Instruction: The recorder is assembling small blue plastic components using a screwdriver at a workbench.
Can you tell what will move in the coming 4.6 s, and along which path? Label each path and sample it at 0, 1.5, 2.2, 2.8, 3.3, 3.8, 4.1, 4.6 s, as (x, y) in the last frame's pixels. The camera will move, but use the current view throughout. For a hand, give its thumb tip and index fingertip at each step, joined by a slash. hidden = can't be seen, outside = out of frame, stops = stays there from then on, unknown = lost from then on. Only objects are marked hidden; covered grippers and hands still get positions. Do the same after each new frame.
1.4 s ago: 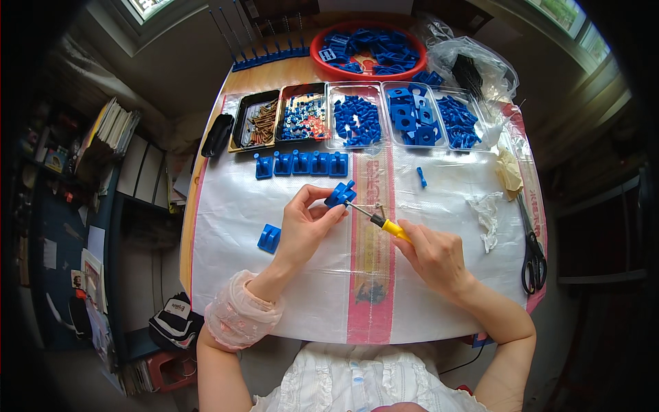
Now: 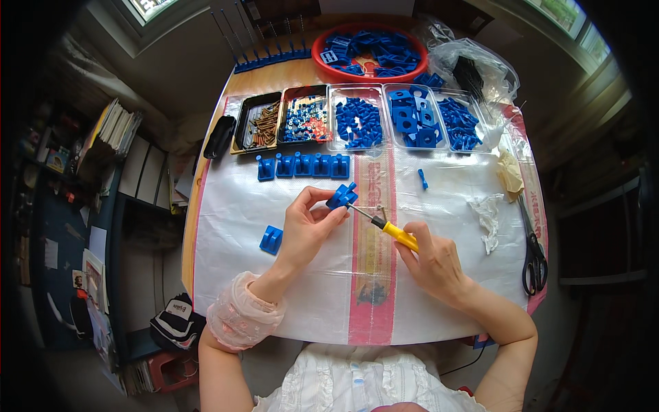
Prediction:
right hand: (397, 246)/(407, 228) (398, 242)/(403, 227) (396, 245)/(405, 230) (399, 242)/(411, 233) (400, 239)/(410, 222) (401, 241)/(406, 229) (408, 234)/(411, 220) (411, 234)/(411, 220)

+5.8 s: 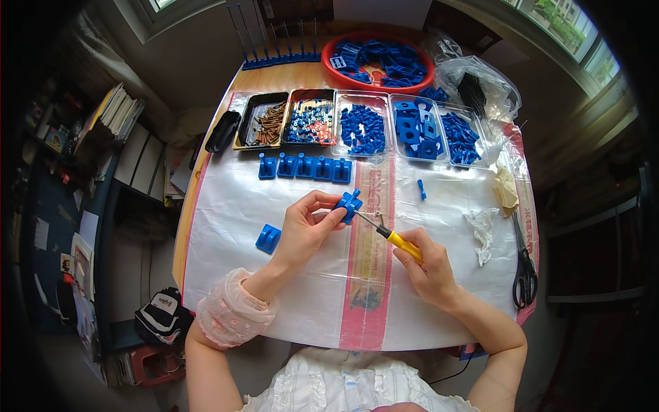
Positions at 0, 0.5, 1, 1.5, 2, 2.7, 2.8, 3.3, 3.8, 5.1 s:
yellow-handled screwdriver: (390, 236) (395, 231) (400, 223) (396, 234) (396, 238) (396, 239) (396, 239) (395, 235) (394, 236) (393, 244)
blue plastic lever assembly: (348, 207) (350, 207) (349, 213) (349, 215) (349, 218) (349, 218) (350, 219) (349, 216) (347, 215) (348, 222)
left hand: (344, 209)/(344, 200) (346, 211)/(344, 192) (352, 220)/(350, 194) (350, 221)/(353, 197) (350, 224)/(353, 200) (350, 225)/(353, 201) (349, 225)/(353, 201) (350, 222)/(353, 200) (350, 221)/(351, 198) (348, 227)/(353, 203)
right hand: (396, 251)/(402, 242) (403, 243)/(407, 231) (410, 231)/(411, 218) (404, 243)/(407, 230) (402, 247)/(406, 237) (402, 248)/(407, 239) (402, 248)/(408, 239) (402, 244)/(407, 235) (400, 246)/(403, 236) (398, 253)/(400, 243)

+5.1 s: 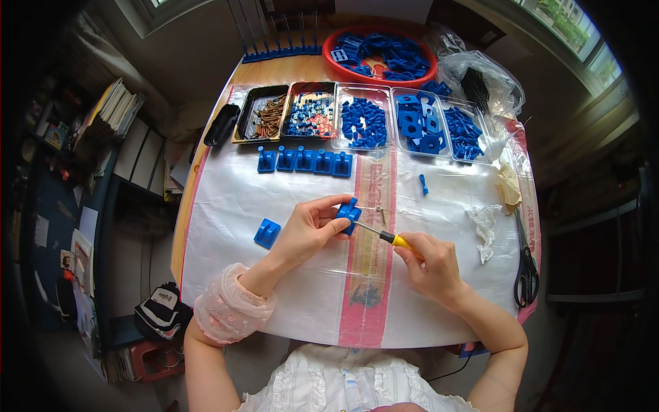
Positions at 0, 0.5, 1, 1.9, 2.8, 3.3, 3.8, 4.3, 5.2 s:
yellow-handled screwdriver: (394, 240) (394, 239) (396, 237) (404, 236) (402, 254) (383, 286) (381, 290) (380, 295) (399, 234)
blue plastic lever assembly: (348, 216) (349, 216) (349, 215) (372, 244) (377, 254) (378, 252) (377, 256) (376, 256) (351, 213)
left hand: (349, 222)/(354, 197) (348, 222)/(355, 196) (350, 222)/(353, 195) (373, 260)/(380, 231) (376, 267)/(383, 241) (379, 264)/(387, 236) (383, 269)/(393, 253) (377, 271)/(390, 245) (345, 210)/(350, 194)
right hand: (399, 249)/(401, 239) (398, 247)/(401, 239) (401, 245)/(403, 236) (392, 252)/(396, 232) (390, 260)/(401, 252) (386, 276)/(389, 267) (392, 280)/(386, 266) (389, 283)/(384, 267) (399, 243)/(409, 232)

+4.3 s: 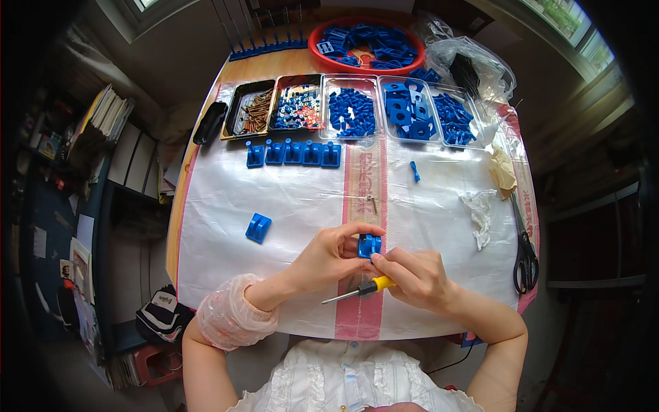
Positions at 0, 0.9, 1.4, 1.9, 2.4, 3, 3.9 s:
yellow-handled screwdriver: (375, 285) (392, 223) (391, 225) (388, 237) (386, 241) (391, 228) (395, 225)
blue plastic lever assembly: (369, 246) (342, 203) stops
left hand: (371, 261)/(383, 234) (335, 200)/(340, 185) (338, 202)/(341, 187) (344, 208)/(346, 192) (343, 210)/(344, 195) (343, 206)/(341, 189) (341, 205)/(350, 187)
right hand: (383, 273)/(377, 256) (392, 232)/(401, 220) (396, 232)/(401, 225) (396, 244)/(397, 245) (385, 249)/(396, 248) (390, 235)/(401, 232) (397, 232)/(404, 225)

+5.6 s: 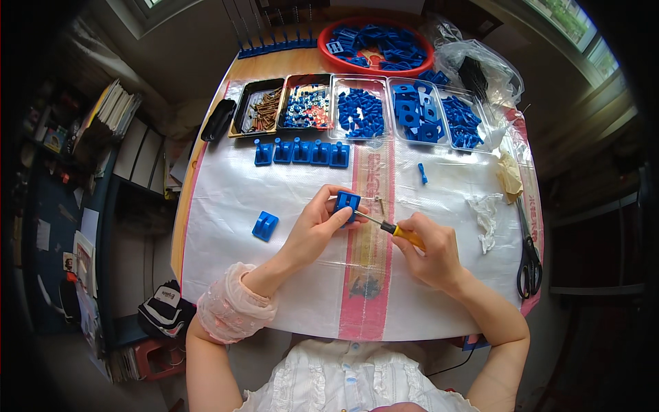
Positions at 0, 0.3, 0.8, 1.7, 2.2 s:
yellow-handled screwdriver: (395, 231) (407, 222) (398, 267) (405, 265) (412, 263)
blue plastic lever assembly: (347, 206) (348, 207) (381, 237) (381, 240) (385, 245)
left hand: (350, 209)/(353, 193) (349, 203)/(354, 195) (378, 240)/(387, 222) (377, 235)/(395, 220) (378, 240)/(399, 227)
right hand: (396, 237)/(403, 229) (401, 234)/(399, 211) (386, 260)/(385, 231) (390, 260)/(388, 236) (388, 253)/(388, 240)

